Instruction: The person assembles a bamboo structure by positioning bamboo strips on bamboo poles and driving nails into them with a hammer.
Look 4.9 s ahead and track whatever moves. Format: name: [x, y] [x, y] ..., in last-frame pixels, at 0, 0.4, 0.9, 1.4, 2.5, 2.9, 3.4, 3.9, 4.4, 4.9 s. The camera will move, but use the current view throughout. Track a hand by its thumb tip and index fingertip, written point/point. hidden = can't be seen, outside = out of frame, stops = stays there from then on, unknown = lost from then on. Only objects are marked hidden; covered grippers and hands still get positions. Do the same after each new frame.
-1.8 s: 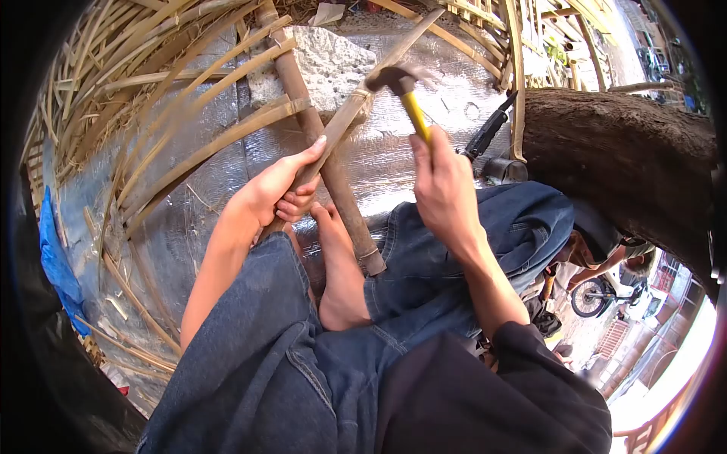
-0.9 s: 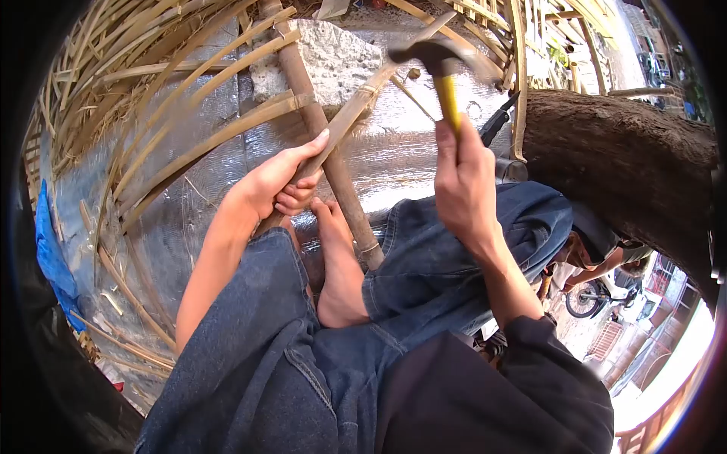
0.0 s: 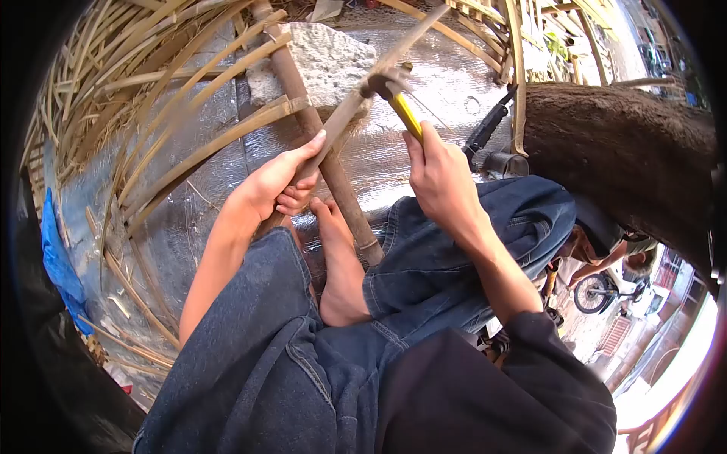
claw hammer with yellow and black handle: [413, 127] [434, 107] [445, 98] [454, 98] [403, 104] [402, 85] [391, 57] [397, 90] [401, 70] [408, 71]
flat split bamboo strip: [343, 116] [343, 116] [346, 118] [381, 142] [332, 115] [334, 115] [336, 111] [327, 117] [326, 119] [332, 115]
left hand: [320, 130]/[290, 180] [321, 131]/[291, 181] [306, 167]/[285, 221] [334, 189]/[349, 211] [315, 144]/[309, 174] [316, 145]/[307, 174] [318, 147]/[311, 175] [302, 146]/[291, 178] stops
right hand: [416, 132]/[423, 136] [413, 124]/[420, 133] [411, 90]/[423, 106] [405, 90]/[430, 107] [399, 111]/[403, 103] [393, 86]/[418, 102] [378, 58]/[411, 65] [395, 97]/[408, 87] [395, 84]/[404, 79] [395, 85]/[404, 81]

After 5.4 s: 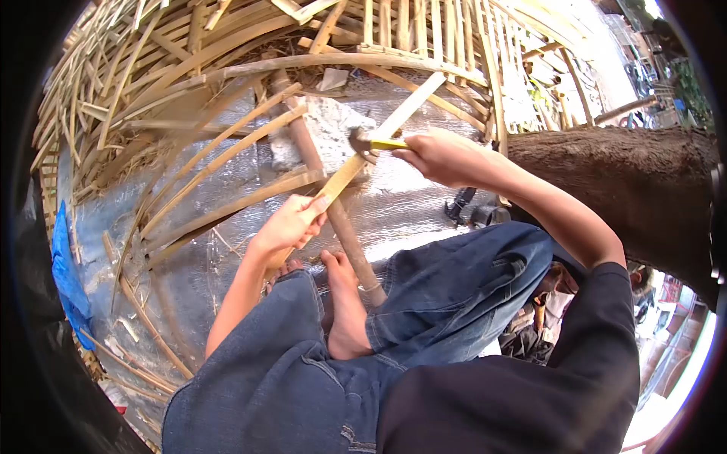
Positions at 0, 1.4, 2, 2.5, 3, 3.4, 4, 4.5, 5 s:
claw hammer with yellow and black handle: [409, 146] [404, 153] [410, 150] [409, 151] [414, 160] [399, 182] [362, 224] [416, 209] [426, 226]
flat split bamboo strip: [345, 174] [341, 188] [341, 184] [338, 180] [336, 182] [343, 184] [346, 180] [349, 191] [338, 177]
left hand: [327, 198]/[317, 226] [304, 200]/[292, 224] [303, 200]/[296, 219] [300, 197]/[290, 215] [299, 200]/[296, 206] [319, 218]/[313, 236] [321, 230]/[316, 237] [315, 236]/[307, 242] [306, 229]/[300, 239]
right hand: [395, 156]/[416, 162] [397, 162]/[407, 158] [401, 163]/[402, 157] [401, 163]/[411, 159] [401, 168]/[403, 165] [401, 184]/[402, 204] [362, 209]/[350, 222] [408, 198]/[419, 220] [421, 220]/[425, 245]

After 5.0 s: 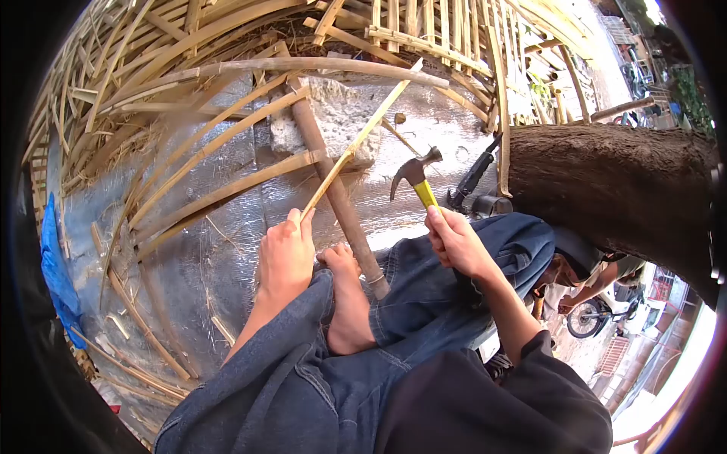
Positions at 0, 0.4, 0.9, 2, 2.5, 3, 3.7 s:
claw hammer with yellow and black handle: [435, 213] [428, 214] [356, 262] [428, 167] [473, 174] [458, 162] [418, 188]
left hand: [309, 215]/[301, 226] [302, 210]/[293, 191] [234, 278]/[204, 249] [213, 257]/[217, 254] [257, 252]/[256, 248] [328, 220]/[324, 210] [219, 243]/[210, 226]
right hand: [430, 208]/[433, 233] [415, 222]/[412, 191] [353, 277]/[299, 257] [418, 178]/[420, 162] [455, 164]/[451, 172] [442, 157]/[444, 164] [394, 192]/[401, 193]

